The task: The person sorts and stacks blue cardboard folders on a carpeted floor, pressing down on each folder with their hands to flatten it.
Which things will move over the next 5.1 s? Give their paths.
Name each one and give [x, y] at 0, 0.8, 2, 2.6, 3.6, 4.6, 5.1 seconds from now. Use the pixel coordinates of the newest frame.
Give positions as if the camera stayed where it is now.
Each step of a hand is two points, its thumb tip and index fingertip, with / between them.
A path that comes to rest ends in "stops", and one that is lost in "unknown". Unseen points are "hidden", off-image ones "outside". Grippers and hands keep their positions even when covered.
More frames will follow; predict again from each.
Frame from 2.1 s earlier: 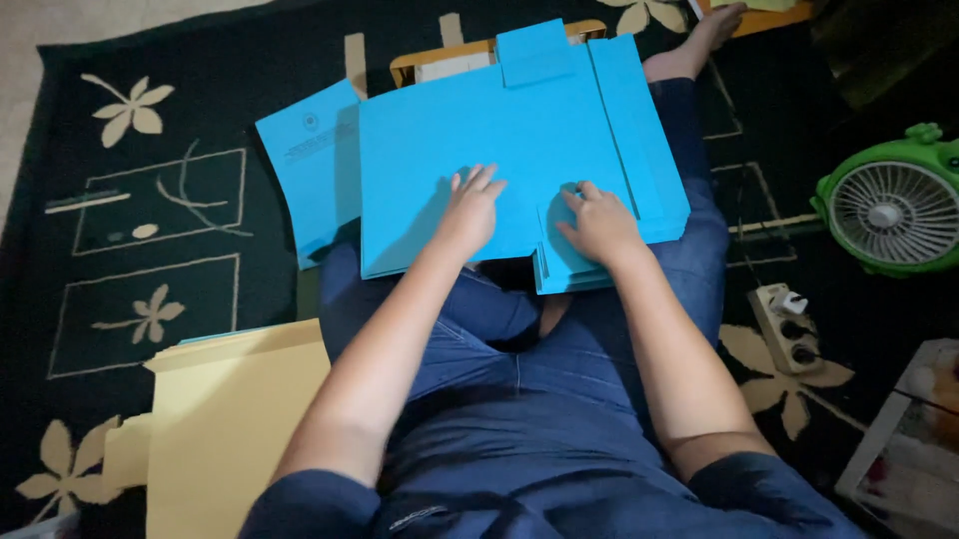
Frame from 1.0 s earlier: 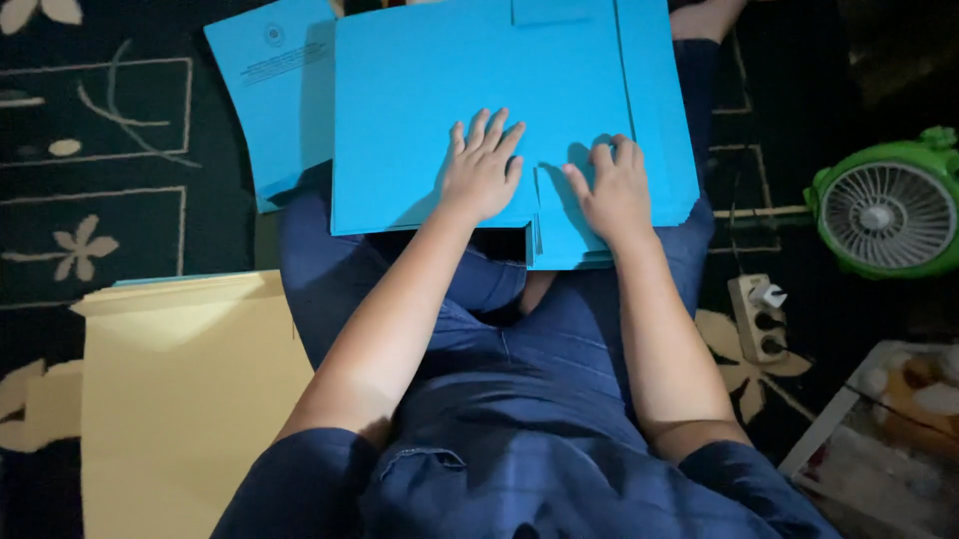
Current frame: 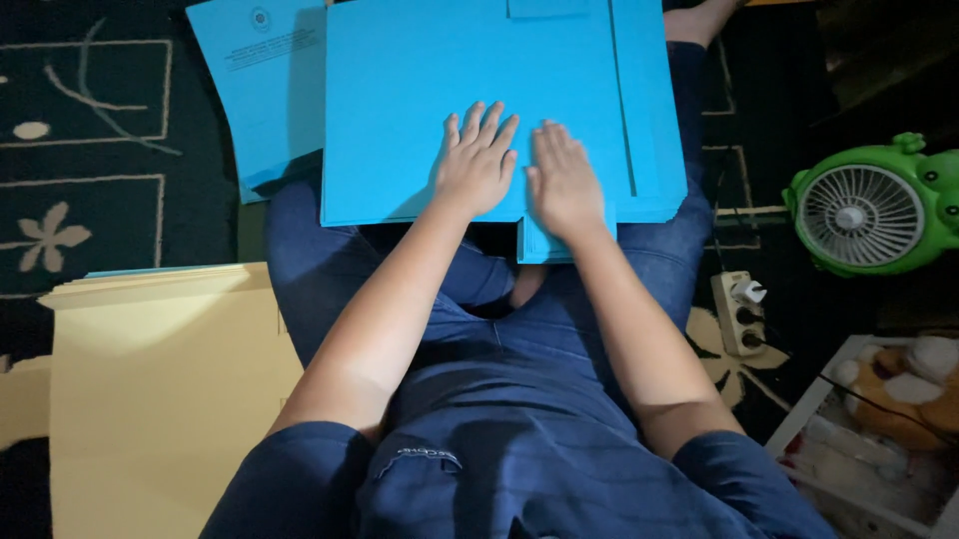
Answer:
stack of open blue folders: [499, 105] [498, 104] [495, 100] [496, 97] [486, 106] [479, 115] [493, 105]
left hand: [515, 152]/[518, 119] [509, 147]/[512, 117] [505, 148]/[508, 116] [505, 132]/[501, 100] [521, 63]/[507, 27] stops
right hand: [531, 167]/[538, 132] [541, 151]/[561, 116] [513, 152]/[525, 119] [563, 142]/[592, 113] [592, 45]/[626, 15] outside [515, 23]/outside

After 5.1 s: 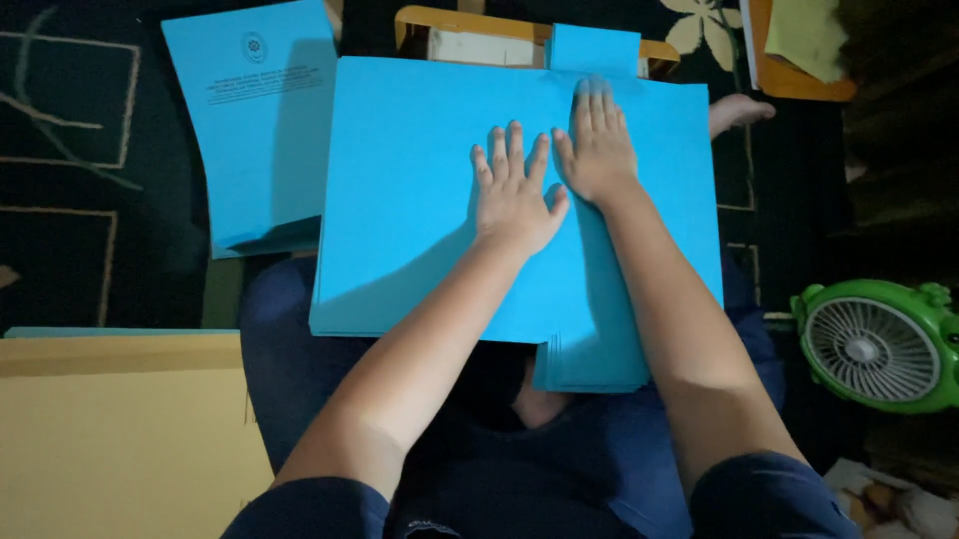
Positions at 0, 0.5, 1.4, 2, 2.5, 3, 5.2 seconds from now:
stack of open blue folders: [517, 207] [528, 205] [529, 211] [519, 213] [496, 215] [500, 224] [496, 213]
left hand: [566, 187]/[544, 133] [569, 187]/[538, 130] [328, 168]/[346, 169] [428, 317]/[456, 322] [418, 339]/[443, 305] [413, 315]/[442, 302] [361, 328]/[369, 306]
right hand: [555, 129]/[582, 85] [555, 83]/[580, 46] [731, 201]/[714, 223] [661, 145]/[685, 117] [485, 57]/[497, 64] [469, 86]/[497, 75] [470, 75]/[488, 81]

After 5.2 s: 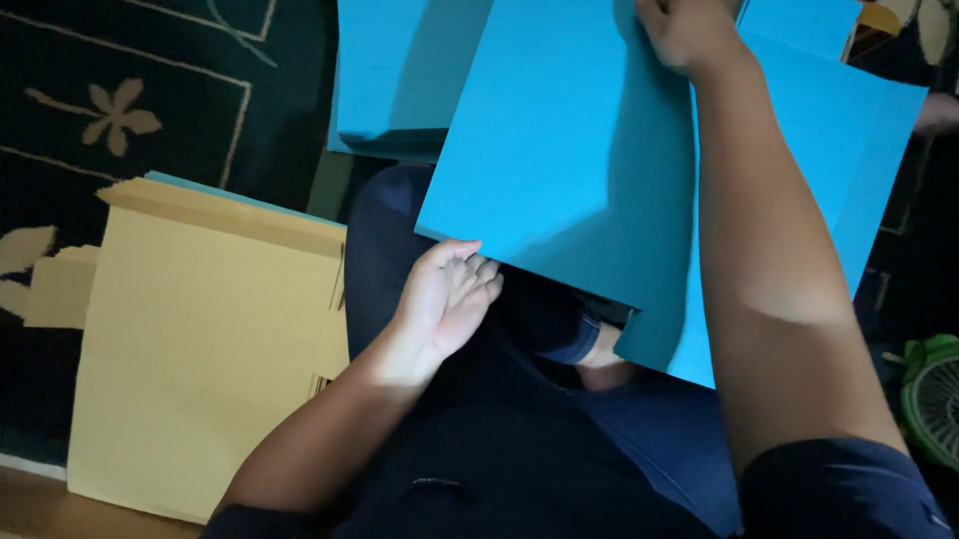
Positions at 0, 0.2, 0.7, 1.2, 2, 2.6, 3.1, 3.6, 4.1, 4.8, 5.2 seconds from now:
stack of open blue folders: [659, 157] [658, 156] [571, 94] stops
blue folder with printed cover: [402, 63] [402, 63] [402, 63] [407, 6] [403, 14] outside [805, 112] [794, 193] [791, 203] [786, 205] [783, 206]
left hand: [477, 246]/[485, 227] [478, 249]/[464, 249] [351, 170]/[373, 158] [367, 116]/[332, 107] [348, 113]/[334, 107] [273, 93]/[270, 71] [587, 237]/[590, 221] [650, 208]/[671, 171] [650, 215]/[672, 168] [648, 238]/[670, 171] [647, 238]/[672, 175]
right hand: [641, 1]/[657, 13] [635, 10]/[648, 15] [563, 7]/outside [419, 144]/[433, 115] [417, 138]/[427, 118] [351, 102]/[359, 47] [882, 198]/outside [846, 272]/[886, 237] [850, 283]/[885, 241] [848, 285]/[877, 242] [843, 283]/[876, 240]

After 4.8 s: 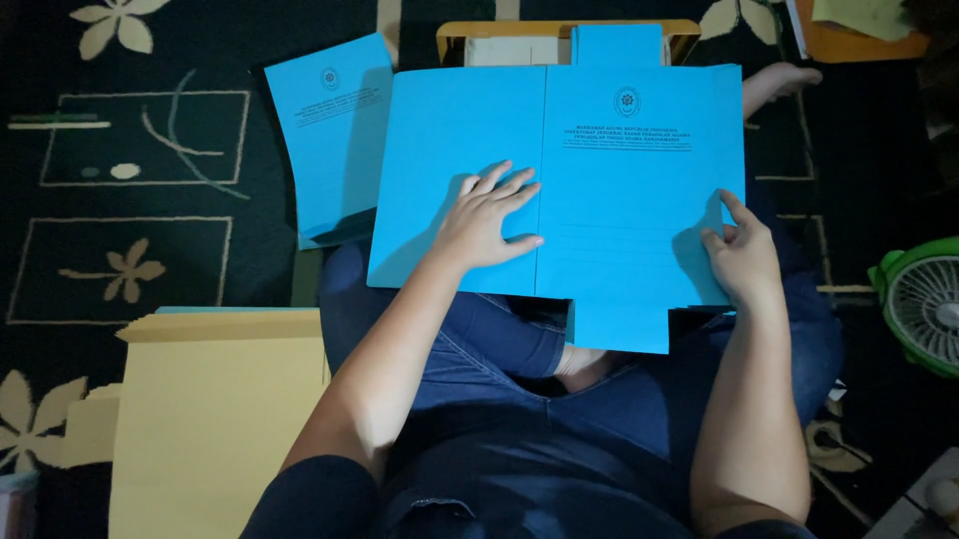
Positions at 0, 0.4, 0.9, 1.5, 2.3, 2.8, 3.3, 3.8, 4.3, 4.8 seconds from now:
blue folder with printed cover: [640, 183] [639, 184] [637, 182] [635, 181] [639, 171] [539, 173] [548, 191] [544, 187] [553, 184] [553, 184]
left hand: [541, 239]/[541, 185] [541, 240]/[543, 187] [539, 241]/[544, 193] [535, 242]/[545, 195] [522, 227]/[545, 193] [432, 190]/[448, 165] [509, 175]/[509, 140] [510, 181]/[515, 145] [504, 187]/[510, 149] [506, 182]/[503, 144]
right hand: [712, 228]/[725, 189] [710, 228]/[725, 188] [716, 231]/[722, 222] [700, 234]/[708, 235] [590, 264]/[585, 258] [551, 265]/[522, 227] [534, 278]/[529, 233] [527, 237]/[531, 194] [528, 146]/[535, 107] [526, 250]/[530, 206]

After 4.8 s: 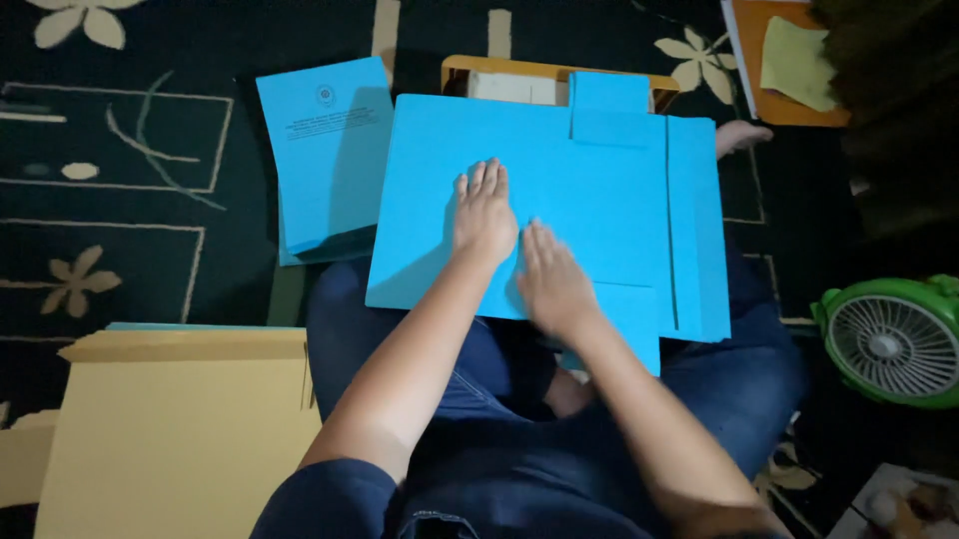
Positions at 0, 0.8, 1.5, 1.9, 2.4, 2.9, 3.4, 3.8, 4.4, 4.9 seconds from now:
blue folder with printed cover: [548, 214] [558, 213] [561, 219] [558, 217] [557, 216] [568, 216] [559, 218] [567, 218] stops
left hand: [504, 209]/[502, 173] [556, 172]/[549, 141] [561, 284]/[553, 243] [562, 178]/[556, 146] [565, 178]/[553, 146] [558, 270]/[556, 231] [569, 139]/[555, 109] [559, 296]/[555, 256] [563, 136]/[552, 104] [575, 224]/[566, 187]
right hand: [520, 276]/[524, 233] [585, 273]/[602, 237] [585, 273]/[600, 238] [586, 274]/[601, 239] [584, 270]/[600, 234] [584, 274]/[600, 239] [584, 270]/[599, 238] [583, 272]/[598, 239] [585, 272]/[603, 234] [583, 273]/[598, 241]

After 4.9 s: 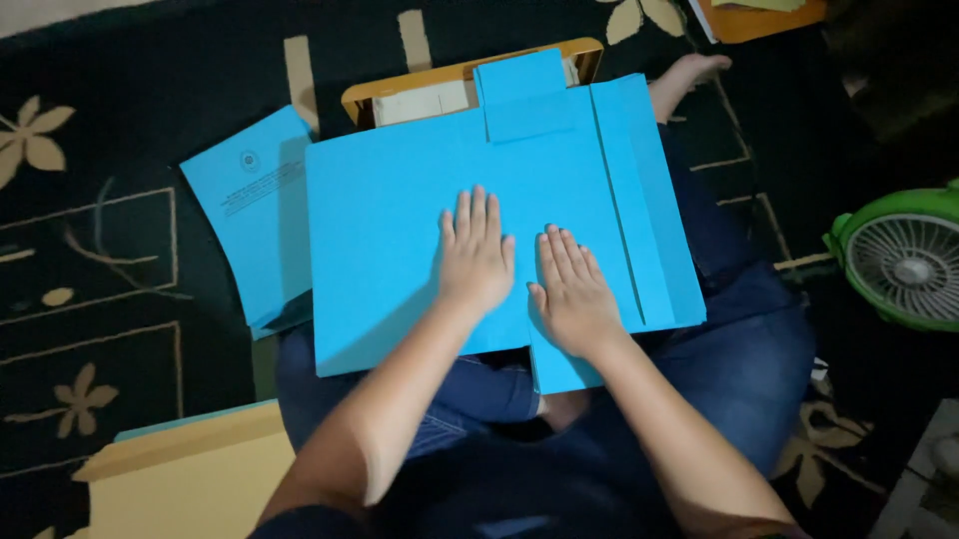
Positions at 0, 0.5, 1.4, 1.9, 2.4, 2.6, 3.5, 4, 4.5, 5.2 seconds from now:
blue folder with printed cover: [502, 225] [495, 239] [483, 232] [478, 235] [478, 227] [481, 231] [480, 236] [482, 235] [488, 236] [489, 235]
left hand: [510, 234]/[494, 195] [518, 260]/[494, 217] [518, 257]/[493, 214] [508, 250]/[493, 211] [511, 249]/[494, 209] [512, 250]/[494, 209] [511, 251]/[493, 210] stops
right hand: [531, 283]/[544, 242] [545, 314]/[566, 292] [539, 295]/[551, 300] [534, 287]/[541, 266] [544, 289]/[547, 250] [563, 279]/[582, 242] [550, 294]/[562, 252] [538, 302]/[558, 258] [523, 308]/[540, 265] [552, 293]/[574, 255]

